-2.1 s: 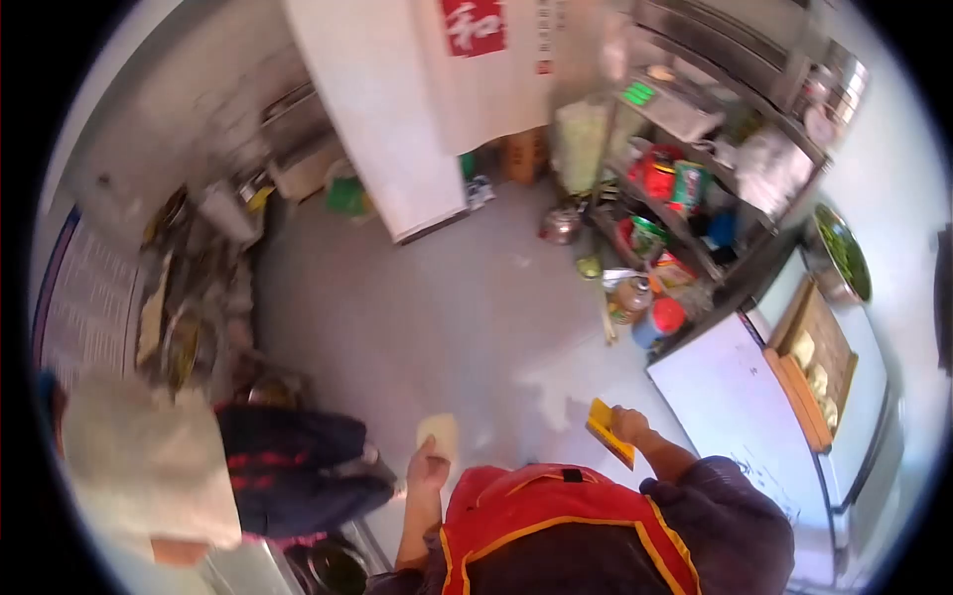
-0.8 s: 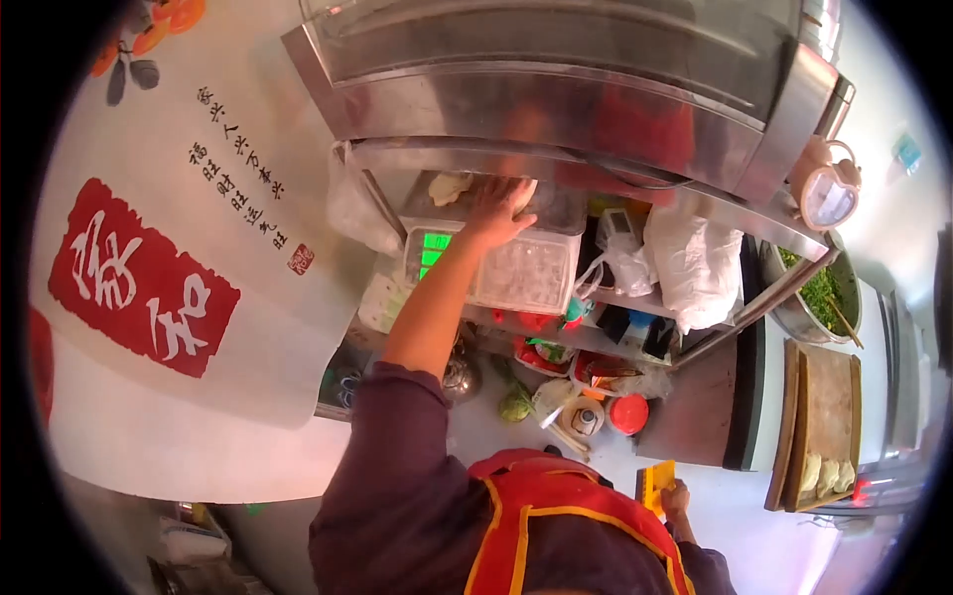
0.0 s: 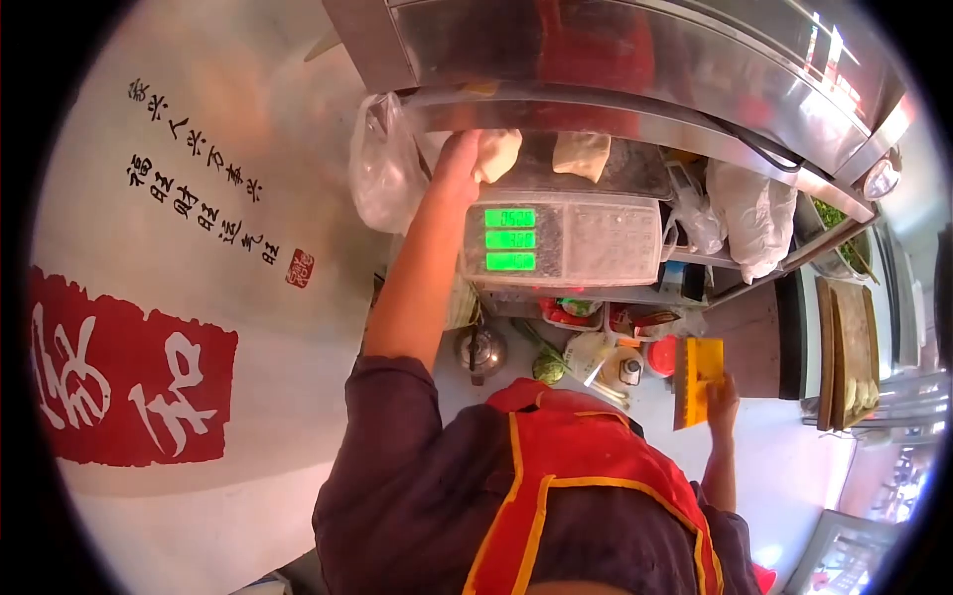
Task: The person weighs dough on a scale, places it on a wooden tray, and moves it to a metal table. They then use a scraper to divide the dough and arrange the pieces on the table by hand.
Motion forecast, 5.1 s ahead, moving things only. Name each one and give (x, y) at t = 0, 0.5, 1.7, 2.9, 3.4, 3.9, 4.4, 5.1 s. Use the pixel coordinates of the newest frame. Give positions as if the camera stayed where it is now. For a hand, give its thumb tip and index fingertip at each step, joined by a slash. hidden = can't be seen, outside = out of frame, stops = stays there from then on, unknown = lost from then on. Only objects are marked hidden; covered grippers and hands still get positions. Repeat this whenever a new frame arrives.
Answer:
yellow dough scraper: (697, 381) (729, 272) (572, 153) (713, 249) (663, 178) (652, 167) (640, 160) (740, 241)
lumpy dough piece: (497, 153) (530, 178) (556, 198) (456, 213) (564, 228) (604, 249) (616, 248) (556, 194)
left hand: (483, 118)/(491, 120) (560, 164)/(539, 151) (563, 165)/(552, 167) (435, 171)/(457, 167) (579, 187)/(575, 189) (613, 210)/(604, 192) (628, 207)/(621, 174) (550, 143)/(546, 153)
right hand: (714, 384)/(719, 371) (759, 299)/(771, 265) (625, 178)/(566, 131) (752, 263)/(740, 215) (711, 209)/(688, 163) (698, 181)/(668, 155) (683, 177)/(651, 145) (775, 267)/(771, 223)

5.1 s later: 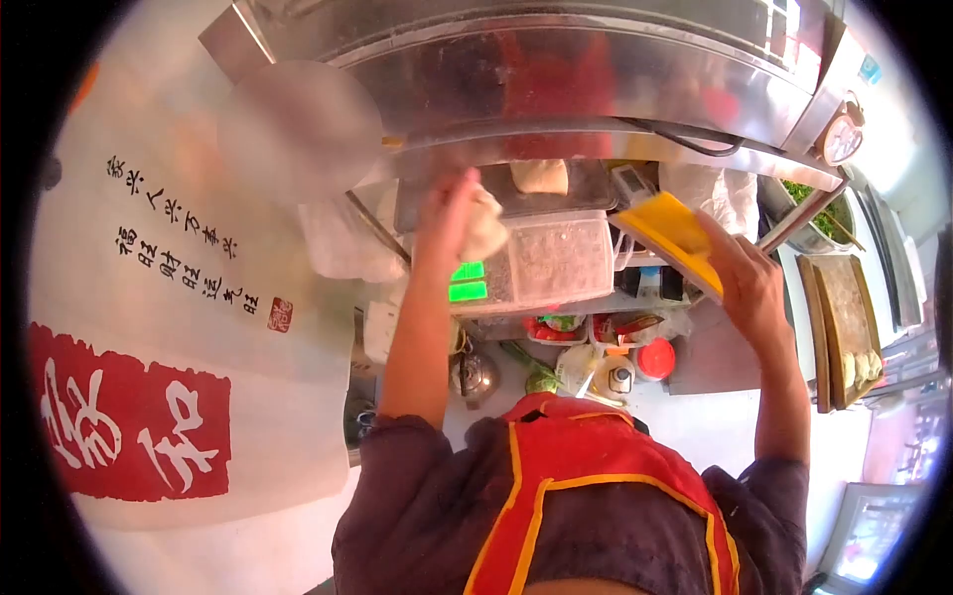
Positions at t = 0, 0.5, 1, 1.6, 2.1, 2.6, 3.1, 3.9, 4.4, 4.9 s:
yellow dough scraper: (673, 241) (706, 324) (715, 393) (768, 483) (793, 533) (780, 537) (754, 481) (697, 512) (636, 594) outside
squarish dough piece: (539, 177) (539, 177) (539, 177) (558, 159) (842, 366) (843, 324) stops
lumpy dough piece: (482, 225) (431, 198) (460, 187) (443, 193) stops
left hand: (470, 177)/(472, 185) (414, 160)/(411, 156) (460, 166)/(452, 151) (567, 151)/(557, 142) (847, 372)/(849, 358) (844, 346)/(849, 336) (713, 398)/(708, 387) (642, 411)/(644, 398) (683, 297)/(681, 280) (785, 537)/(789, 527)
right hand: (720, 261)/(704, 216) (736, 329)/(740, 298) (739, 406)/(750, 380) (779, 505)/(795, 486) (796, 549)/(811, 535) (782, 550)/(797, 538) (763, 487)/(769, 467) (701, 531)/(710, 515) outside outside

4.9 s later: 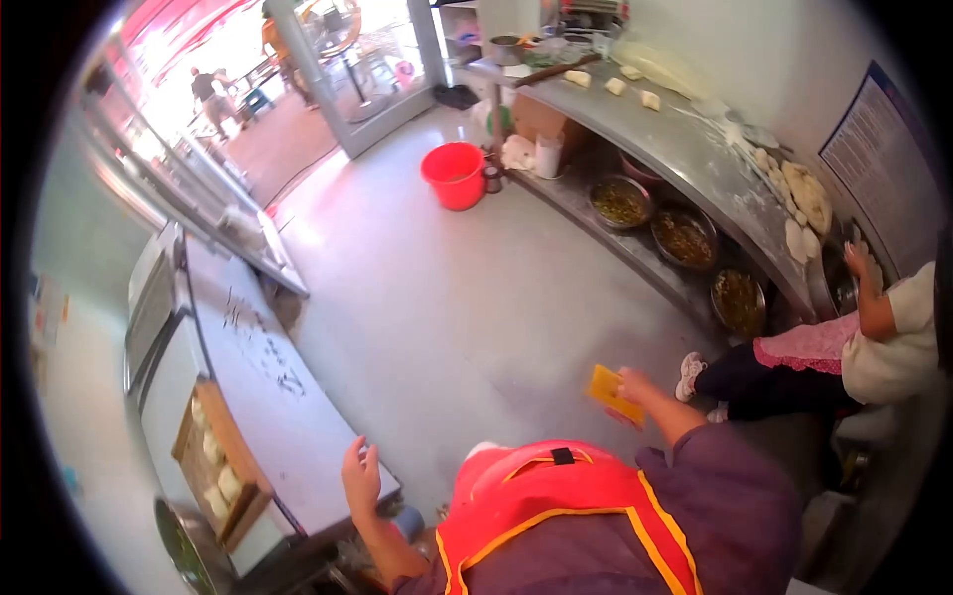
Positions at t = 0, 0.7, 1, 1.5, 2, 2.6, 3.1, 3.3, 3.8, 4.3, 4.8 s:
yellow dough scraper: (615, 394) (643, 312) (662, 294) (660, 223) (586, 253) (471, 349) (447, 384) (440, 412) (429, 505) (418, 579) (440, 575)
oblong dough piece: (578, 77) (578, 77) (578, 77) (581, 80) (602, 62) (717, 197) (728, 459) (692, 564) outside hidden hidden
left hand: (371, 451)/(362, 441) (543, 137)/(546, 146) (566, 111)/(570, 119) (575, 77)/(577, 83) (603, 69)/(601, 70) (725, 185)/(730, 206) (738, 462)/(730, 475) (697, 570)/(681, 576) outside unknown
right hand: (618, 389)/(620, 382) (654, 311)/(661, 310) (666, 296)/(671, 297) (667, 223)/(673, 225) (600, 261)/(604, 267) (466, 361)/(463, 370) (434, 387)/(426, 386) (428, 416)/(420, 413) (416, 505)/(410, 499) (407, 577)/(402, 573) (435, 571)/(429, 565)

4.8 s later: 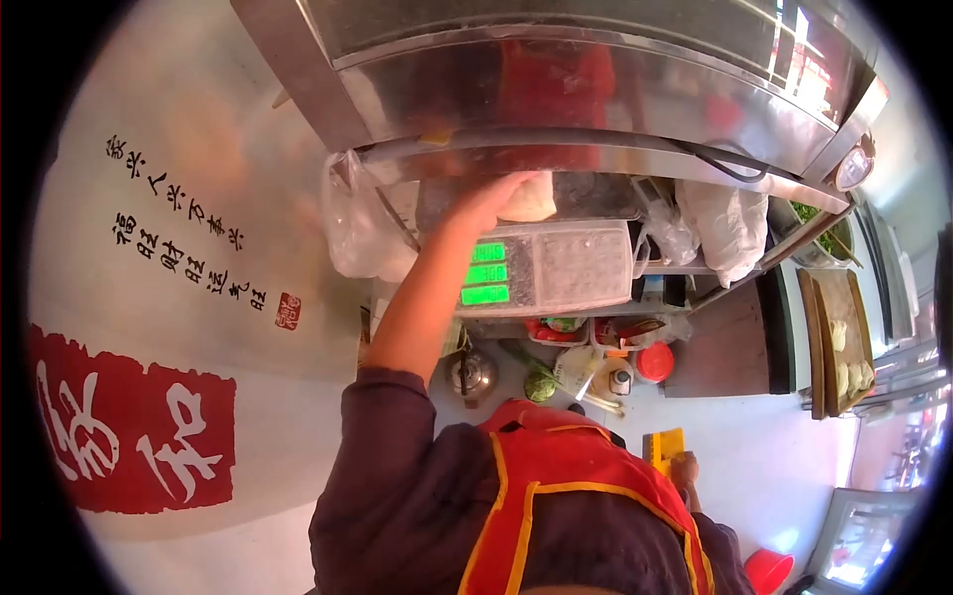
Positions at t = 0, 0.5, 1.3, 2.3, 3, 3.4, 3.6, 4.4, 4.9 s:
yellow dough scraper: (663, 451) (709, 357) (516, 194) (571, 215) (586, 224) (592, 226) (606, 230) (583, 228) (562, 227)
oblong dough piece: (527, 196) (473, 212) (493, 219) (421, 269) (448, 250) (467, 230) (480, 225) (472, 225) (471, 237)
left hand: (530, 170)/(516, 165) (475, 188)/(486, 183) (515, 188)/(497, 168) (410, 236)/(425, 233) (444, 200)/(450, 209) (508, 219)/(510, 193) (518, 200)/(517, 186) (494, 192)/(479, 191) (488, 202)/(474, 192)
right hand: (676, 458)/(681, 454) (729, 361)/(719, 352) (589, 226)/(536, 189) (629, 243)/(594, 208) (640, 248)/(611, 213) (643, 250)/(621, 209) (654, 255)/(634, 213) (631, 249)/(605, 203) (609, 250)/(582, 200)

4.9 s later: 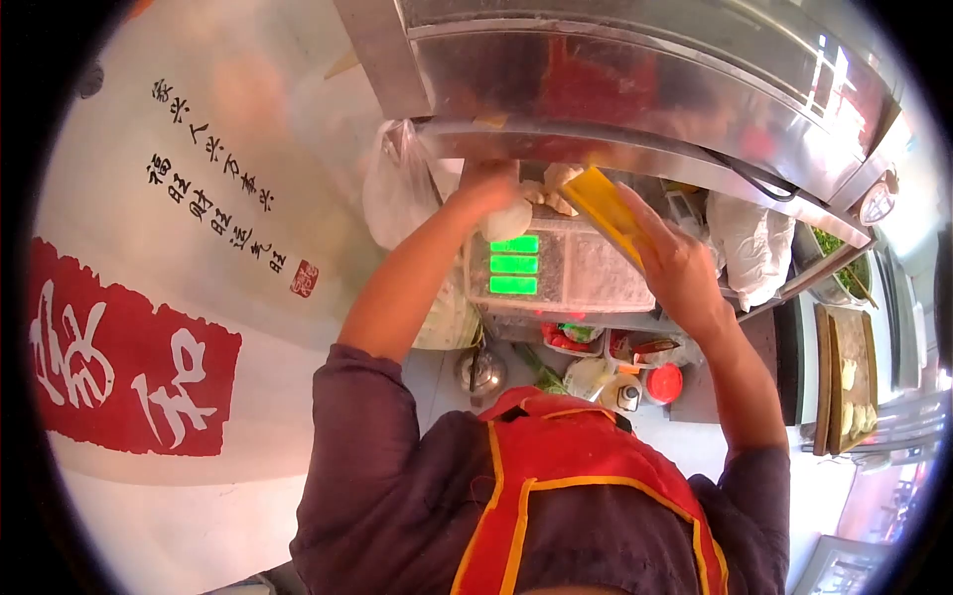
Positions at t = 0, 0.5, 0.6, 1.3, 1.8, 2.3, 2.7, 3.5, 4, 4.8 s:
yellow dough scraper: (603, 213) (544, 199) (534, 197) (565, 203) (694, 295) (715, 335) (702, 344) (702, 373) (738, 469) (851, 498)
lumpy dough piece: (560, 186) (560, 186) (560, 186) (560, 186) (560, 186) (560, 186) (560, 186) (588, 189) (603, 210) (855, 442)
oblong dough piece: (506, 219) (513, 241) (513, 242) (476, 272) (460, 266) (489, 187) (508, 171) stops
left hand: (527, 189)/(514, 178) (525, 212)/(517, 205) (524, 211)/(517, 204) (480, 225)/(480, 229) (443, 213)/(450, 223) (463, 157)/(476, 152) (510, 150)/(503, 130) (607, 202)/(593, 162) (600, 195)/(602, 196) (862, 415)/(866, 426)
right hand: (646, 243)/(627, 187) (595, 230)/(554, 178) (584, 222)/(538, 175) (624, 215)/(570, 175) (730, 307)/(730, 266) (743, 349)/(748, 311) (729, 357)/(734, 320) (726, 396)/(737, 361) (748, 490)/(765, 463) (830, 529)/(855, 509)

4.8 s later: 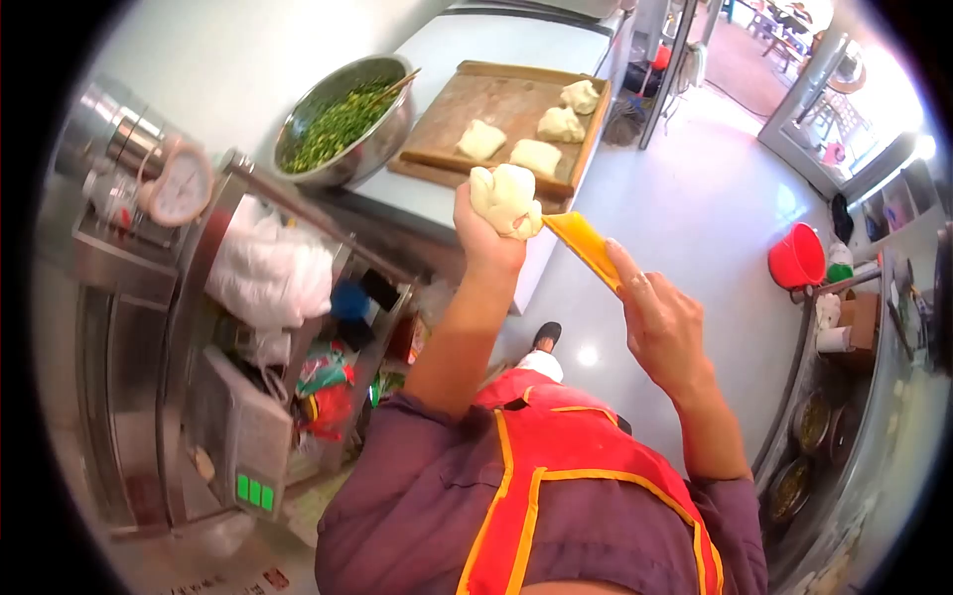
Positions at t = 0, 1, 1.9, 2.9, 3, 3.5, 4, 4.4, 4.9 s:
yellow dough scraper: (585, 248) (604, 129) (626, 135) (779, 258) (797, 286) (849, 413) (862, 451) (884, 451) (880, 465)
lumpy dough piece: (505, 201) (521, 97) (513, 110) (522, 103) hidden hidden hidden hidden hidden
left hand: (469, 179)/(495, 168) (513, 79)/(520, 86) (506, 105)/(508, 98) (542, 46)/(543, 57) (618, 51)/(616, 59) (832, 305)/(826, 302) (887, 362)/(881, 367) (899, 375)/(896, 376) (897, 403)/(897, 397)
right hand: (633, 297)/(609, 249) (633, 149)/(629, 110) (652, 152)/(652, 115) (783, 281)/(798, 262) (800, 309)/(814, 294) (846, 428)/(856, 421) (864, 458)/(868, 460) (884, 459)/(885, 463) (879, 475)/(881, 476)

